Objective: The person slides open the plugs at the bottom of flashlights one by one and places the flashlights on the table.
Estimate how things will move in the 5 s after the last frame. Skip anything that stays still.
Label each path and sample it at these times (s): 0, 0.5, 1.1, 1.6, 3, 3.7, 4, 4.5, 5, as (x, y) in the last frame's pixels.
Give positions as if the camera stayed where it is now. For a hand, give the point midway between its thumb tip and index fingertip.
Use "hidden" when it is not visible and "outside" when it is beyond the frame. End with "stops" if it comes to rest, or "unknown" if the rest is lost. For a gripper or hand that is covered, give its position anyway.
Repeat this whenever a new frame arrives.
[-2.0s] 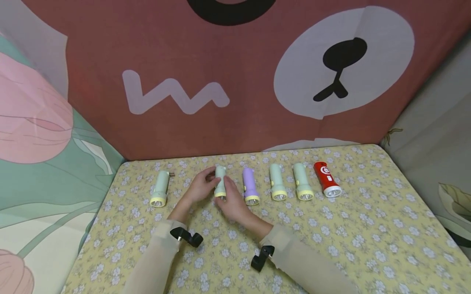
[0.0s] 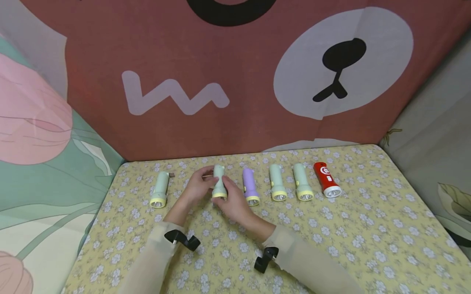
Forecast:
mint green flashlight with yellow rim: (219, 182) (220, 179) (224, 179) (227, 184) (233, 183) (236, 181) stops
left hand: (218, 171) (219, 168) (221, 167) (224, 169) (231, 168) (233, 169) (233, 171) stops
right hand: (220, 186) (221, 183) (225, 183) (228, 190) (237, 184) (238, 185) (237, 186) stops

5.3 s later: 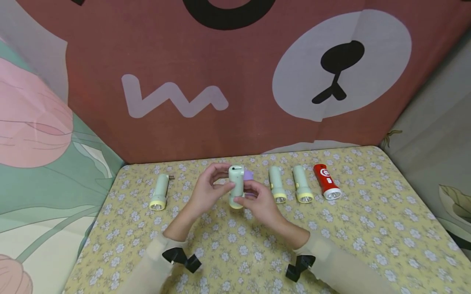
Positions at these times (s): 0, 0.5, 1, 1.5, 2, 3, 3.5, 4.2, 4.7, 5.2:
mint green flashlight with yellow rim: (236, 186) (238, 188) (239, 191) (239, 195) (237, 197) (237, 200) (238, 200) stops
left hand: (235, 176) (236, 176) (238, 181) (238, 181) (236, 183) (237, 187) (239, 188) stops
right hand: (237, 192) (238, 193) (240, 196) (240, 200) (238, 202) (238, 204) stops

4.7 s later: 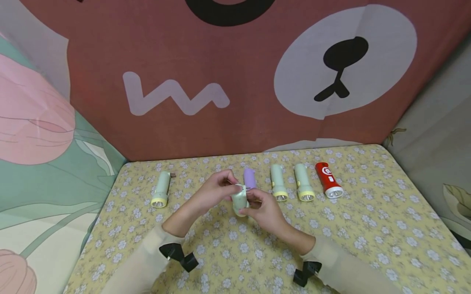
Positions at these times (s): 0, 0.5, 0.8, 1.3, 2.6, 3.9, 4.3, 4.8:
left hand: (240, 189) (240, 190) (239, 191) (239, 191) (239, 188) (239, 188) (236, 181) (232, 176)

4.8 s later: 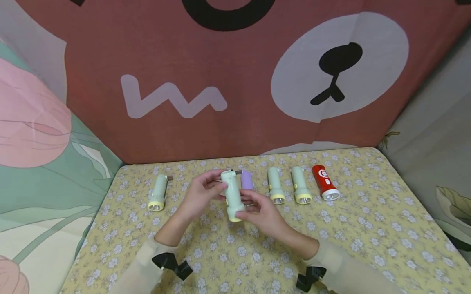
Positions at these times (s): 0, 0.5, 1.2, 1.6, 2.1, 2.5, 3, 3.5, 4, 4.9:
mint green flashlight with yellow rim: (233, 196) (231, 195) (230, 193) (230, 191) (226, 190) (222, 189) (217, 188) (211, 185) (205, 185) (193, 185)
left hand: (229, 178) (227, 177) (225, 176) (226, 176) (222, 175) (218, 174) (213, 173) (207, 172) (201, 172) (188, 172)
right hand: (237, 203) (236, 204) (236, 202) (236, 200) (232, 199) (228, 197) (223, 195) (217, 193) (210, 192) (197, 191)

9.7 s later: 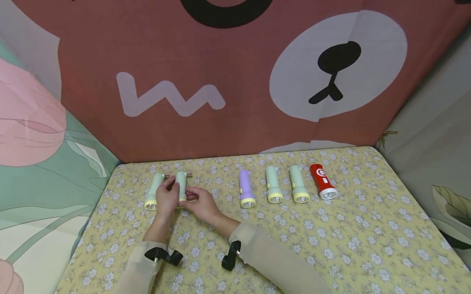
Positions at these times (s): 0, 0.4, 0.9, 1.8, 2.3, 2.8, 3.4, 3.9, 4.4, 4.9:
left hand: (177, 179) (177, 179) (175, 178) (186, 191) (203, 191) (222, 183) (234, 177) (241, 175) (244, 177) (244, 178)
right hand: (183, 196) (183, 195) (185, 198) (206, 215) (230, 207) (246, 196) (247, 194) stops

